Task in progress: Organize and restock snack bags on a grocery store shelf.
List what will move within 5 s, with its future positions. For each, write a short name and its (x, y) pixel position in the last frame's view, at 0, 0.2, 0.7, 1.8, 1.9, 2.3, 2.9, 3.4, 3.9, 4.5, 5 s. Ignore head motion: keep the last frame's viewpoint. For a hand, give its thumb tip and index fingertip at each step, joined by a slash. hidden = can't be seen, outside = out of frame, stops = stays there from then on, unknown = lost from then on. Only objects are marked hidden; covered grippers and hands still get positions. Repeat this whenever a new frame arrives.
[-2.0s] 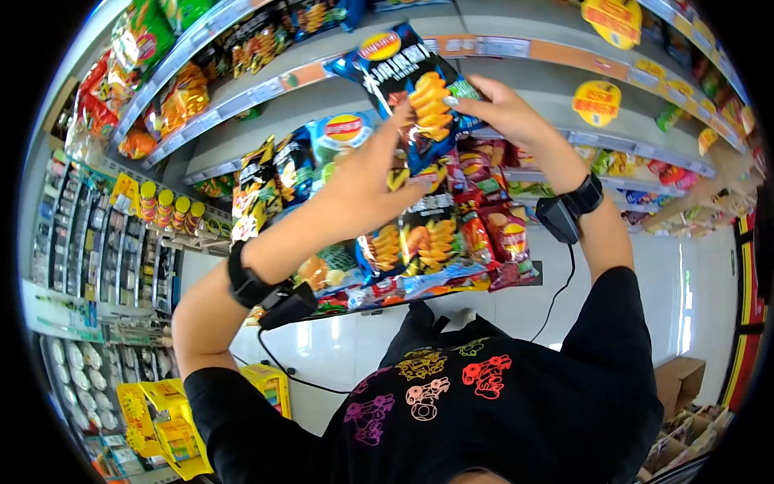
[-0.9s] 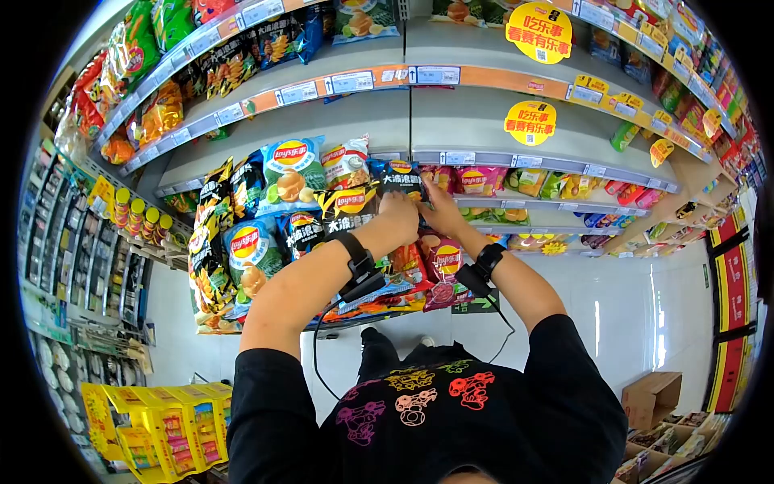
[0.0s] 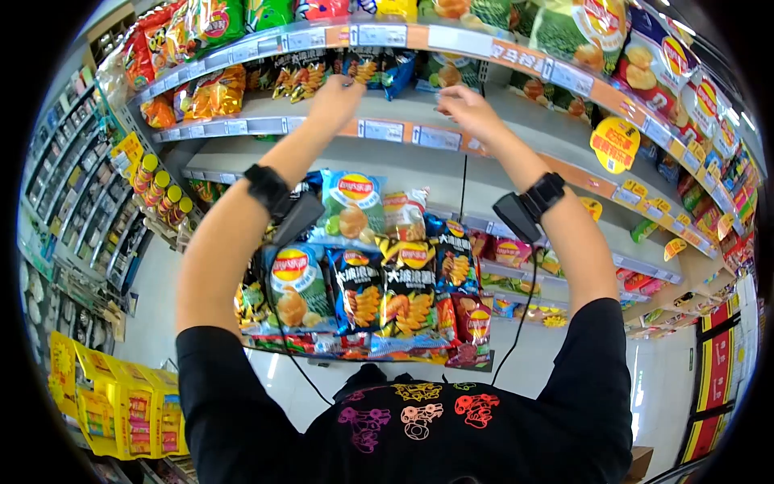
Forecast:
blue and black Lay's chip bag: (397, 73) (397, 73) (390, 68) (476, 188) (487, 220) (497, 302) (424, 216) (405, 199) stops
left hand: (363, 89)/(350, 80) (366, 89)/(360, 61) (382, 97)/(371, 83) (469, 253)/(460, 188) (483, 289)/(479, 225) (494, 358)/(494, 309) (426, 264)/(406, 214) (406, 234)/(392, 201) (414, 243)/(398, 207) (414, 241)/(400, 205) (407, 235)/(393, 197)
right hand: (438, 99)/(440, 95) (399, 85)/(417, 76) (378, 83)/(417, 68) (499, 224)/(490, 199) (504, 256)/(504, 228) (504, 324)/(508, 307) (448, 236)/(450, 216) (418, 213)/(425, 199) (422, 214)/(431, 204) (415, 214)/(417, 202) (426, 207)/(438, 193)

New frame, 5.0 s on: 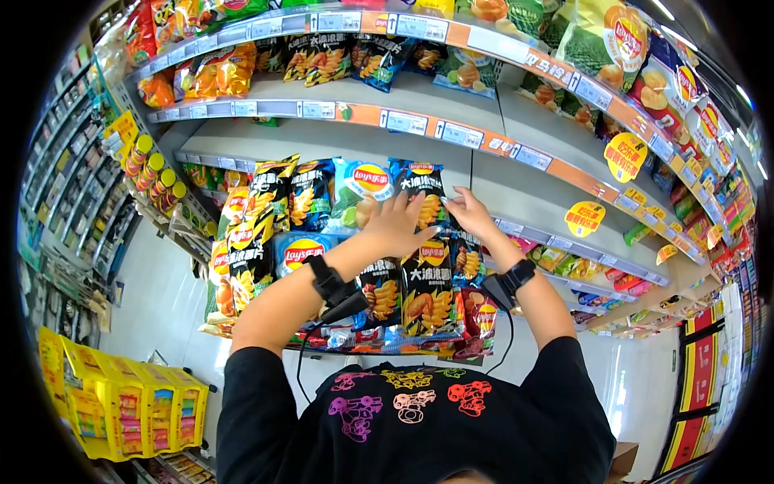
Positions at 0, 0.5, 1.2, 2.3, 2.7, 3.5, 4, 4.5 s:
blue and black Lay's chip bag: (381, 60) (381, 60) (378, 67) (388, 67) (370, 90) (382, 234) (319, 178) (309, 186)
left hand: (432, 230)/(417, 190) (353, 72)/(351, 80) (374, 89)/(356, 69) (366, 72)/(345, 54) (350, 88)/(358, 96) (398, 296)/(376, 258) (298, 236)/(286, 175) (288, 213)/(287, 180)
right hand: (444, 202)/(454, 189) (426, 98)/(430, 90) (376, 71)/(412, 62) (399, 55)/(406, 65) (386, 92)/(383, 96) (413, 267)/(416, 224) (322, 194)/(339, 170) (307, 197)/(313, 168)

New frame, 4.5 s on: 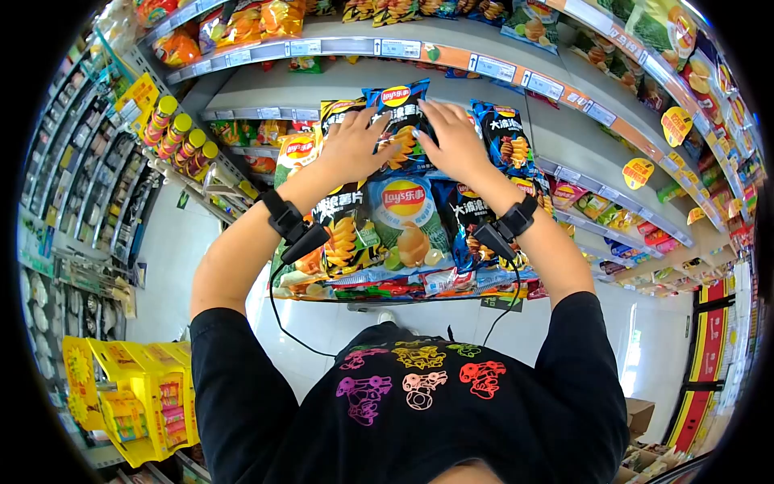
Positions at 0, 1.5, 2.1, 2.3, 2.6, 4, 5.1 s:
orange and cream chip bag: (282, 18) (282, 18) (282, 18) (282, 18) (282, 10) (191, 136) (361, 433)
left hand: (394, 151)/(387, 116) (148, 130)/(165, 129) (195, 57)/(211, 50) (222, 47)/(234, 36) (249, 28)/(255, 26) (158, 155)/(184, 124) (309, 437)/(352, 411)
right hand: (421, 133)/(425, 104) (191, 95)/(196, 96) (234, 78)/(248, 75) (236, 71)/(253, 63) (260, 33)/(285, 15) (157, 168)/(168, 146) (324, 452)/(350, 450)

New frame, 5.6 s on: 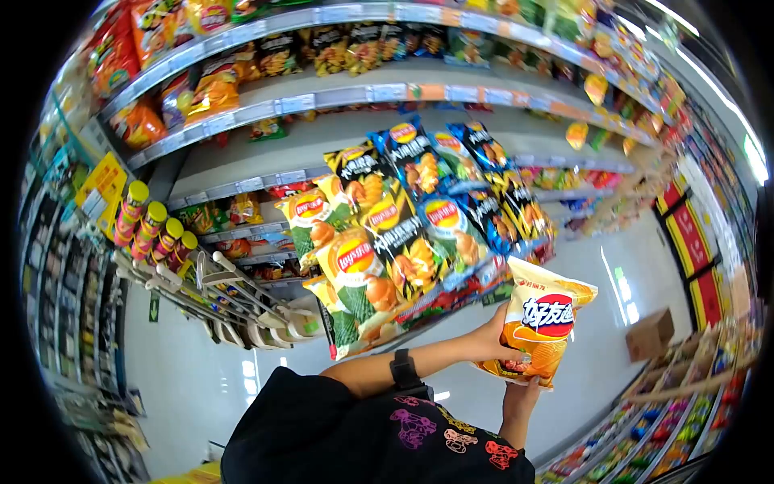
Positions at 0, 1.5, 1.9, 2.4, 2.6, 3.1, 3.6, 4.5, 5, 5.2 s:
orange and cream chip bag: (541, 323) (516, 161) (475, 132) (470, 140) (465, 144) stops
left hand: (521, 357)/(519, 299) (530, 190)/(509, 157) (494, 142)/(467, 126) (491, 155)/(480, 131) (485, 163)/(473, 139) (492, 164)/(475, 139) (528, 218)/(503, 180) (236, 447)/(205, 435) (151, 326)/(175, 312) (156, 270)/(182, 261)
right hand: (536, 375)/(537, 355) (561, 178)/(551, 176) (511, 149)/(507, 150) (480, 138)/(474, 114) (473, 145)/(464, 122) (489, 134)/(482, 111) (569, 205)/(552, 187) (270, 439)/(236, 389) (194, 326)/(187, 294) (230, 271)/(226, 258)

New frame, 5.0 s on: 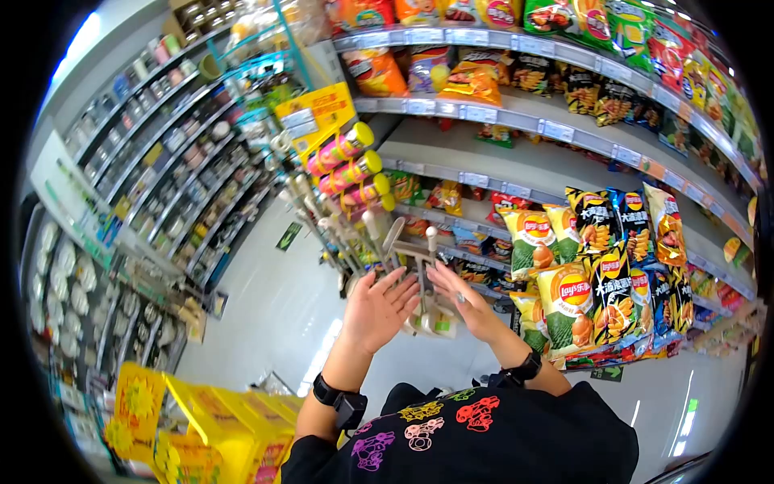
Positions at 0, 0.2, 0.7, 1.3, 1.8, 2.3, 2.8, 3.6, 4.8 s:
black and yellow Lay's chip bag: (582, 91) (582, 91) (582, 91) (582, 91) (582, 91) (582, 91) (581, 100) (568, 95) (488, 175)
left hand: (373, 273)/(406, 271) (407, 222)/(437, 227) (429, 110)/(442, 115) (448, 78)/(446, 83) (467, 87)/(460, 76) (483, 85)/(469, 60) (522, 90)/(519, 75) (539, 92)/(536, 89) (478, 208)/(483, 182)
right hand: (459, 298)/(440, 261) (495, 260)/(478, 244) (465, 173)/(476, 161) (488, 84)/(502, 84) (481, 85)/(496, 69) (486, 84)/(506, 63) (560, 79)/(576, 68) (557, 88)/(570, 96) (485, 245)/(531, 185)

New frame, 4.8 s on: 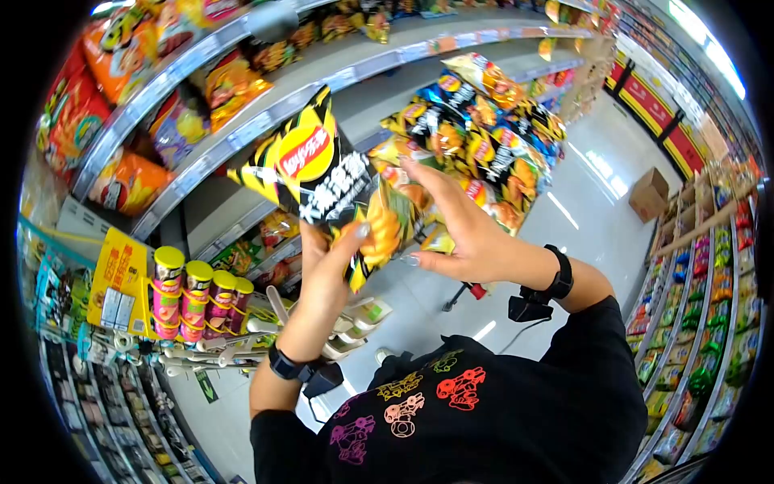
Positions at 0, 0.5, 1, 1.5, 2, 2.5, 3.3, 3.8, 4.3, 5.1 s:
black and yellow Lay's chip bag: (329, 184) (608, 243) (592, 157) (541, 120) (559, 119) (560, 127) (552, 114) (549, 121) (547, 125) (536, 102)
left hand: (364, 230)/(335, 197) (611, 264)/(598, 223) (592, 167)/(574, 126) (537, 128)/(526, 107) (546, 144)/(533, 126) (566, 184)/(553, 152) (549, 151)/(536, 120) (549, 161)/(533, 131) (506, 136)/(488, 113) (454, 91)/(411, 78)
right hand: (417, 258)/(413, 161) (612, 261)/(614, 232) (586, 155)/(576, 146) (526, 118)/(514, 113) (547, 131)/(536, 104) (558, 154)/(545, 112) (542, 126)/(531, 102) (516, 118)/(506, 93) (514, 122)/(508, 94) (538, 136)/(535, 106)

